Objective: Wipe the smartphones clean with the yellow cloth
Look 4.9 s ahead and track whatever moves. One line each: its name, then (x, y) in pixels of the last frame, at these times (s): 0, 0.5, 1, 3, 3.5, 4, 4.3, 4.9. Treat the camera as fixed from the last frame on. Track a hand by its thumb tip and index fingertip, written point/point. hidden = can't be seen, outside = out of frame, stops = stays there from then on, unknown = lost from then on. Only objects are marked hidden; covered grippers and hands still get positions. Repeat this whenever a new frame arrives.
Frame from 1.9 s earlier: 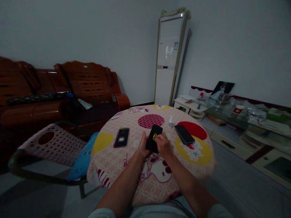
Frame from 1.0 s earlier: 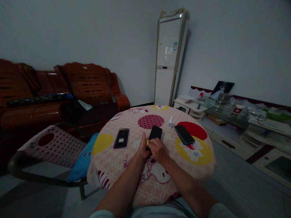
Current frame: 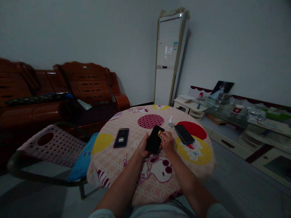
black smartphone: (155, 140) (156, 144) (155, 138) hidden (156, 145) (158, 148) (158, 147) (155, 142)
yellow cloth: (160, 133) (163, 130) (149, 140) (152, 139) (155, 135) (161, 132) (163, 131) (164, 132)
left hand: (149, 133)/(157, 135) (151, 134)/(163, 139) (147, 133)/(154, 138) unknown
right hand: (163, 136)/(158, 136) (166, 132)/(161, 132) (152, 143)/(147, 143) (156, 141)/(152, 141) (157, 138)/(153, 138) (162, 134)/(158, 134) (164, 133)/(160, 134) (166, 135)/(161, 136)

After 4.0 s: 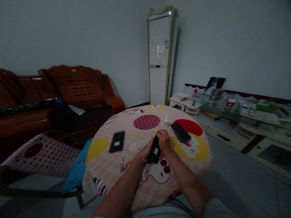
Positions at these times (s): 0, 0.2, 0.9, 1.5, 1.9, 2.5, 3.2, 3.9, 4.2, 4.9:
black smartphone: (155, 148) (155, 148) (152, 143) (153, 145) (153, 146) (154, 148) (153, 147) stops
left hand: (152, 137)/(163, 148) (151, 137)/(163, 147) (146, 135)/(159, 141) (148, 135)/(160, 143) (149, 136)/(160, 145) (151, 137)/(163, 148) (150, 136)/(161, 147) (149, 136)/(160, 146) stops
right hand: (158, 135)/(154, 135) (160, 133)/(156, 135) (162, 135)/(157, 136) (162, 136)/(156, 134) (158, 137)/(155, 140) (161, 135)/(157, 138) (159, 137)/(156, 139) (159, 137)/(156, 140) (160, 136)/(157, 139) (158, 138)/(155, 141)

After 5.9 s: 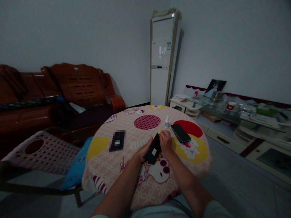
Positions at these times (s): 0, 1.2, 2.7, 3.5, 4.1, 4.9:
yellow cloth: (159, 133) (158, 135) (156, 136) (160, 133) (158, 134) (153, 137)
left hand: (152, 137)/(161, 149) (149, 135)/(160, 146) (149, 135)/(158, 142) (149, 136)/(160, 144) (148, 135)/(158, 142) (147, 135)/(157, 140)
right hand: (162, 135)/(158, 136) (160, 138)/(156, 140) (158, 138)/(154, 141) (162, 136)/(157, 136) (160, 136)/(156, 137) (155, 139)/(151, 141)

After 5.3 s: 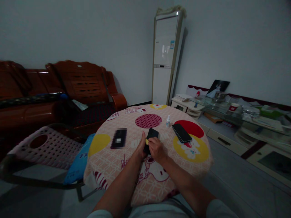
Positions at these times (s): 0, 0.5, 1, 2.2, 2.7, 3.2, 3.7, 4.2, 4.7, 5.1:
black smartphone: (151, 140) (148, 138) (144, 138) (148, 140) (150, 142) (149, 140) stops
left hand: (144, 132)/(156, 139) (141, 132)/(155, 135) (138, 133)/(149, 131) (144, 133)/(152, 136) (147, 133)/(154, 138) (144, 133)/(153, 137) (145, 133)/(152, 138) (145, 132)/(152, 138) (141, 132)/(152, 133) (143, 132)/(151, 136)
right hand: (150, 145)/(146, 147) (146, 150)/(144, 155) (151, 147)/(147, 150) (154, 143)/(150, 145) (153, 141)/(149, 144) (150, 148)/(147, 151) (151, 144)/(148, 147) (153, 141)/(149, 144) (152, 146)/(149, 150) (153, 143)/(150, 146)

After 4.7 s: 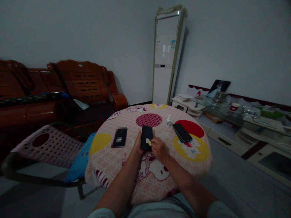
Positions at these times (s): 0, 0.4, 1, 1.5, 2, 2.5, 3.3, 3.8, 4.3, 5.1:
black smartphone: (147, 138) (148, 139) (146, 138) (150, 138) (149, 139) (155, 133) (155, 136) (156, 134) (156, 134) (154, 133)
yellow cloth: (150, 144) (152, 140) (150, 143) (147, 141) (150, 140) (167, 128) (162, 128) (163, 130) stops
left hand: (141, 131)/(152, 133) (144, 132)/(152, 135) (140, 131)/(152, 132) (145, 132)/(155, 137) (145, 131)/(154, 136) (157, 140)/(157, 130) (156, 141)/(158, 130) (157, 140)/(158, 130) (157, 140)/(158, 131) (154, 137)/(155, 135)
right hand: (152, 145)/(149, 149) (153, 143)/(150, 146) (151, 146)/(148, 149) (150, 142)/(146, 145) (154, 142)/(150, 144) (169, 131)/(165, 131) (165, 131)/(159, 129) (166, 129)/(162, 127) (165, 129)/(161, 126) (163, 130)/(159, 128)

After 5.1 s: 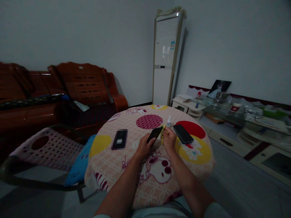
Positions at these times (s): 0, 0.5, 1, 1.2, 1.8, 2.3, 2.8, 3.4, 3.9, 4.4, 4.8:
black smartphone: (155, 134) (147, 135) (144, 134) (148, 135) (151, 137) (142, 135) (147, 133) (154, 142) (153, 142) (152, 142) (152, 140)
yellow cloth: (162, 133) (154, 140) (154, 144) (155, 140) (157, 136) (153, 143) (158, 147) (164, 133) (163, 136) (162, 133) (162, 137)
left hand: (155, 139)/(156, 137) (148, 134)/(148, 136) (144, 132)/(144, 133) (149, 133)/(149, 135) (152, 136)/(152, 137) (142, 131)/(142, 132) (144, 131)/(145, 130) (152, 139)/(152, 135) (152, 140)/(151, 137) (153, 140)/(151, 137) (150, 138)/(150, 136)
right hand: (164, 131)/(160, 129) (156, 141)/(154, 144) (155, 144)/(152, 147) (157, 140)/(152, 141) (159, 137)/(156, 139) (154, 143)/(152, 146) (160, 138)/(157, 136) (166, 135)/(161, 132) (165, 136)/(160, 135) (164, 134)/(159, 131) (165, 137)/(160, 138)

